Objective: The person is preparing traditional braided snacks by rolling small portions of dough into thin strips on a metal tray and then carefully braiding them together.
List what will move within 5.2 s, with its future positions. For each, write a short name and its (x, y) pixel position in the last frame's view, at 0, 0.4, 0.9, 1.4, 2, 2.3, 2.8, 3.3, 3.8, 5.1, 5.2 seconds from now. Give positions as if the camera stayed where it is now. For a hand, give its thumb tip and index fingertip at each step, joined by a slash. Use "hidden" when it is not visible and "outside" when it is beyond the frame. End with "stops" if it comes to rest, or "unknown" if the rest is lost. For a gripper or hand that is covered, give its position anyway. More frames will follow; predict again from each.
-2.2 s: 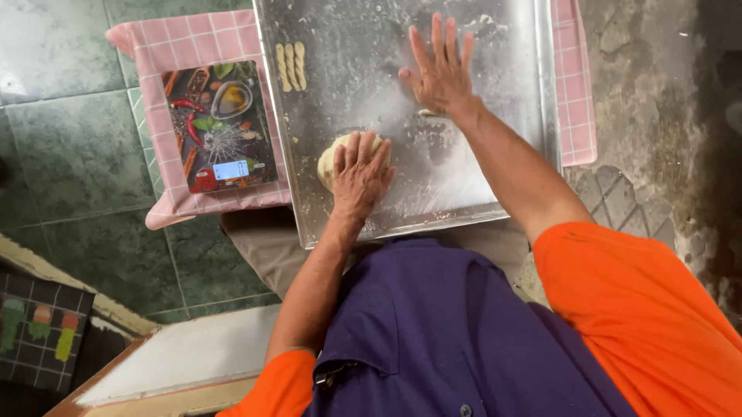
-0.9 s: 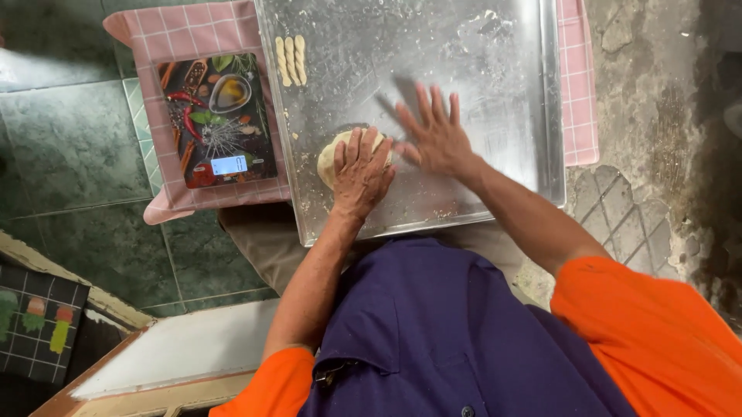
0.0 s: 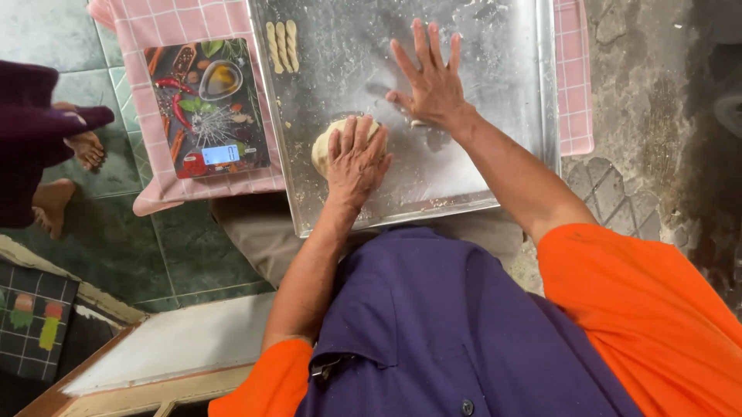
thin dough strip: (422, 124) (423, 126) (425, 129) (427, 132) (427, 133) (429, 128) (434, 119) hidden hidden (428, 101) (428, 93)
left hand: (389, 156)/(383, 129) (389, 158)/(384, 131) (390, 159)/(384, 131) (390, 158)/(383, 130) (391, 159)/(384, 131) (388, 155)/(382, 129) (388, 157)/(382, 130) (388, 158)/(383, 131) (387, 156)/(381, 129) (405, 177)/(404, 147) (404, 174)/(404, 147)
right hand: (387, 95)/(394, 40) (389, 160)/(386, 121) (395, 113)/(396, 65) (391, 93)/(395, 46) (390, 104)/(395, 53) (388, 112)/(395, 64) (401, 71)/(411, 19) (387, 129)/(399, 85) (399, 135)/(397, 87) (404, 70)/(413, 22) (406, 50)/(414, 7)

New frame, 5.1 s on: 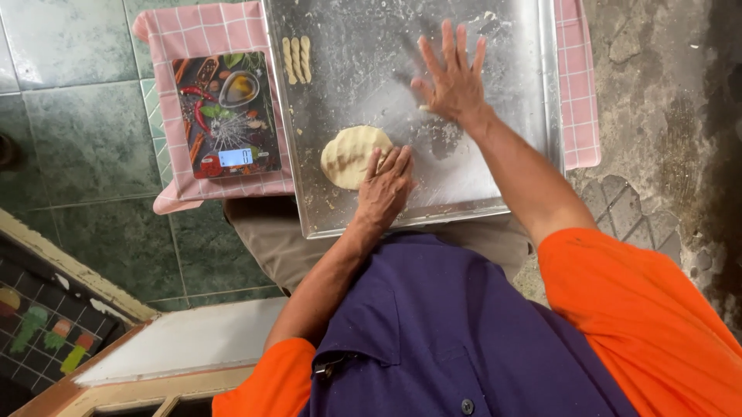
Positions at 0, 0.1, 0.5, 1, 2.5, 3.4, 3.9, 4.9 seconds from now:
thin dough strip: (436, 109) (437, 101) (428, 138) (438, 101) hidden (444, 118) (449, 121) hidden
right hand: (413, 79)/(423, 35) (416, 60)/(424, 20) (401, 142)/(406, 100) (440, 51)/(443, 29) (413, 97)/(424, 56) (460, 123)/(469, 100) (456, 115)/(459, 95) (391, 102)/(396, 54)

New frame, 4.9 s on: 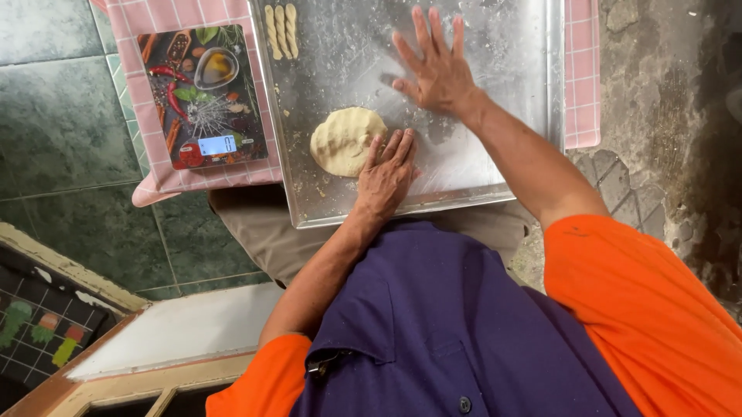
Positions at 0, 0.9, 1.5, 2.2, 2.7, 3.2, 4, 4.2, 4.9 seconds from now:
thin dough strip: hidden (446, 89) (440, 109) (451, 97) (450, 96) (453, 94) (427, 125) (426, 125) (422, 148)
left hand: (415, 168)/(415, 137) (415, 169)/(416, 137) (413, 169)/(416, 139) (414, 169)/(415, 140) (424, 121)/(428, 101) (439, 101)/(443, 103) (428, 132)/(427, 120) (432, 138)/(428, 123) (420, 150)/(422, 148)
right hand: (387, 82)/(393, 29) (413, 31)/outside (425, 98)/(434, 53) unknown

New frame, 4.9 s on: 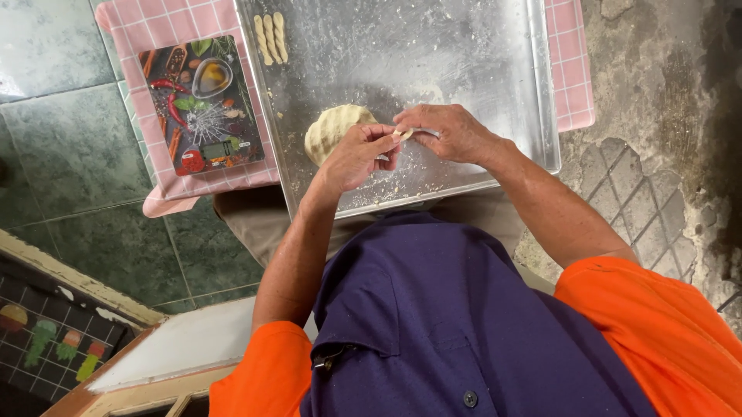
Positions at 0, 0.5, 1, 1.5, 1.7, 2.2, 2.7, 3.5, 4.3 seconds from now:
thin dough strip: (403, 134) (397, 136) (394, 136) (382, 129) (383, 128) (369, 123) (360, 120) (305, 49) (284, 36)
left hand: (403, 137)/(405, 136) (395, 139)/(396, 139) (389, 144)/(391, 136) (378, 139)/(374, 123) (374, 135)/(372, 126) (356, 134)/(357, 120) (349, 132)/(356, 120) (309, 74)/(315, 76) (287, 76)/(299, 72)
right hand: (409, 134)/(399, 130) (404, 136)/(403, 130) (399, 132)/(401, 126) (397, 127)/(394, 118) (392, 124)/(392, 120) (382, 125)/(378, 113) (372, 108)/(371, 103) (309, 28)/(311, 40) (286, 15)/(290, 19)

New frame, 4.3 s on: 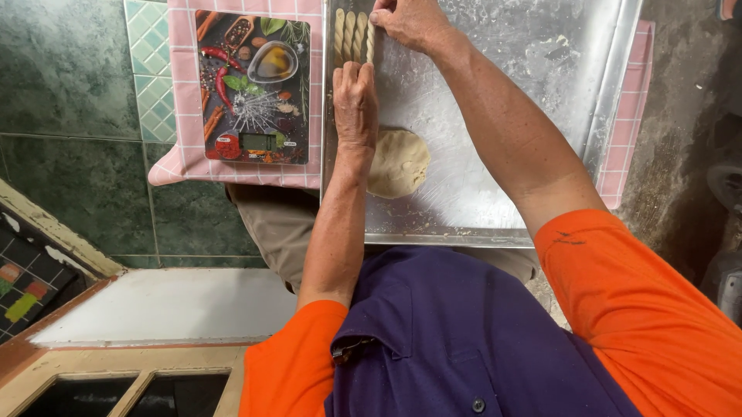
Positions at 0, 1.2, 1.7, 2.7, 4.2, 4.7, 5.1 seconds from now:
left hand: (353, 80)/(369, 81) (374, 80)/(363, 70) (372, 88)/(363, 80) (380, 95)/(359, 68) (395, 153)/(396, 138) (402, 176)/(406, 156) (408, 172)/(408, 157)
right hand: (374, 17)/(376, 22) (373, 10)/(377, 17) (380, 14)/(380, 18) (387, 90)/(365, 65) (404, 175)/(409, 157) (417, 164)/(415, 161) (413, 175)/(416, 166)

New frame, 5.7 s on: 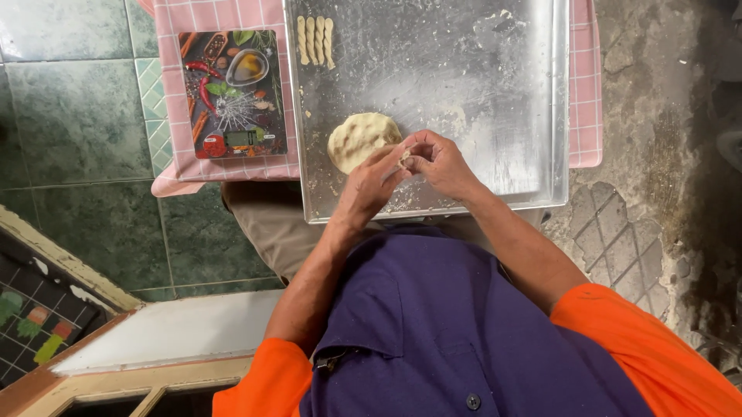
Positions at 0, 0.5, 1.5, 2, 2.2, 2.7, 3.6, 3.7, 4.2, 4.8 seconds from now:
small dough lump: (406, 160) (390, 151) (243, 110) (243, 110) (243, 110) (245, 111) (378, 152) (379, 152) (241, 114) (241, 105)
left hand: (407, 169)/(406, 149) (395, 157)/(388, 142) (213, 126)/(205, 110) (195, 151)/(192, 142) (181, 142)/(178, 133) (268, 115)/(237, 110) (379, 157)/(377, 142) (380, 158)/(379, 147) (250, 102)/(254, 100) (173, 128)/(167, 107)
right hand: (403, 158)/(401, 148) (395, 153)/(397, 147) (415, 139)/(413, 141) (562, 352)/(537, 343) (556, 396)/(576, 358) (472, 325)/(430, 307) (377, 156)/(379, 146) (377, 157)/(379, 149) (405, 138)/(406, 137) (421, 130)/(422, 121)

